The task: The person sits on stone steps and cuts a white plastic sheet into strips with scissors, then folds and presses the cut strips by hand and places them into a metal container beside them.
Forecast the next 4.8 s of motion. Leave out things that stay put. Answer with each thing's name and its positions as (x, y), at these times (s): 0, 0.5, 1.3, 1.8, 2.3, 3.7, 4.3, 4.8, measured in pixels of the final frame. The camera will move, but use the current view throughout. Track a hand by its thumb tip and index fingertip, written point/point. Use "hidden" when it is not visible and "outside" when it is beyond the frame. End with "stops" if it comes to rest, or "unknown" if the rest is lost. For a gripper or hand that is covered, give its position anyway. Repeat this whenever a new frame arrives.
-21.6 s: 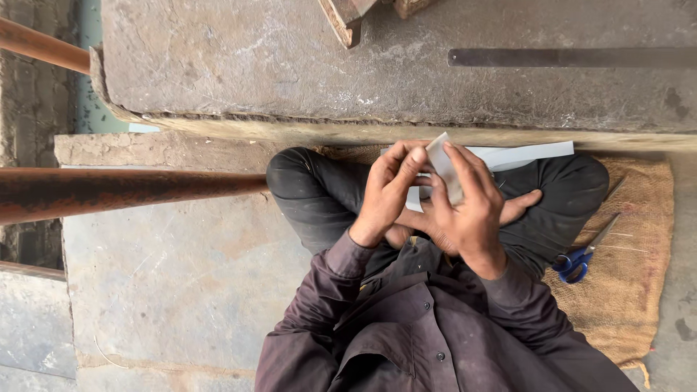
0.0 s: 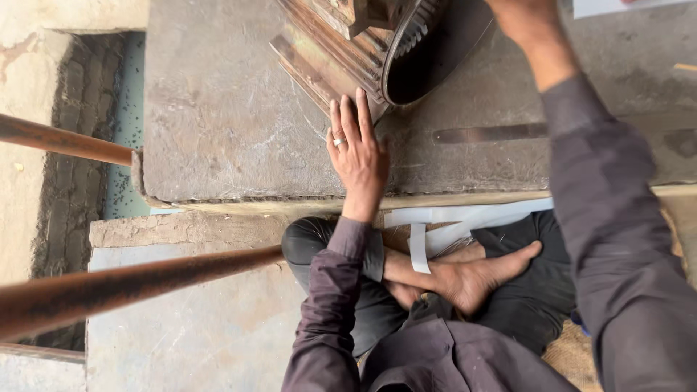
ribbed metal motor housing: (376, 46) (375, 48) (348, 127) (347, 137) stops
short white plastic strip: (418, 248) (418, 248) (418, 248) (424, 249) (428, 242) (450, 256) (431, 207) (433, 199)
left hand: (382, 124)/(357, 90) (352, 136)/(347, 105) (355, 159)/(335, 132) (371, 252)/(363, 231) (383, 254)/(379, 232) (444, 277)/(444, 256) (433, 250)/(431, 213) (438, 252)/(437, 208)

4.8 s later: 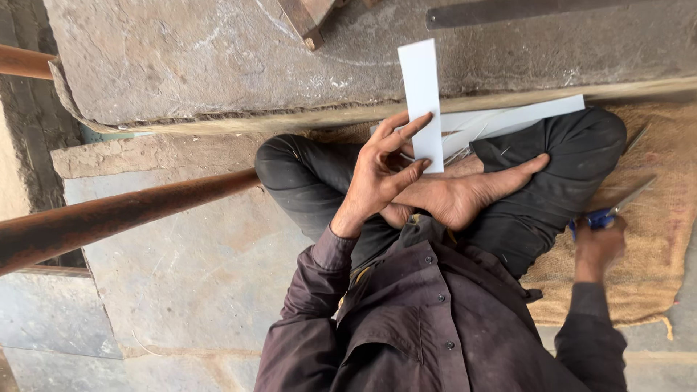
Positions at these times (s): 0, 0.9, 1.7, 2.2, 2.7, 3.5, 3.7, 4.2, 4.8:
blue-handled scissors: (610, 213) (453, 195) (450, 199) (451, 196) (452, 195) stops
short white plastic strip: (423, 106) (434, 98) (433, 97) (435, 100) (434, 96) stops
left hand: (427, 169)/(428, 118) (437, 170)/(438, 117) (439, 171)/(437, 116) (441, 175)/(439, 115) (443, 173)/(439, 114) (445, 177)/(442, 114) stops
right hand: (579, 216)/(611, 215) (464, 240)/(439, 189) (453, 237)/(435, 190) (448, 232)/(438, 187) (450, 231)/(441, 190) (450, 232)/(441, 193) stops

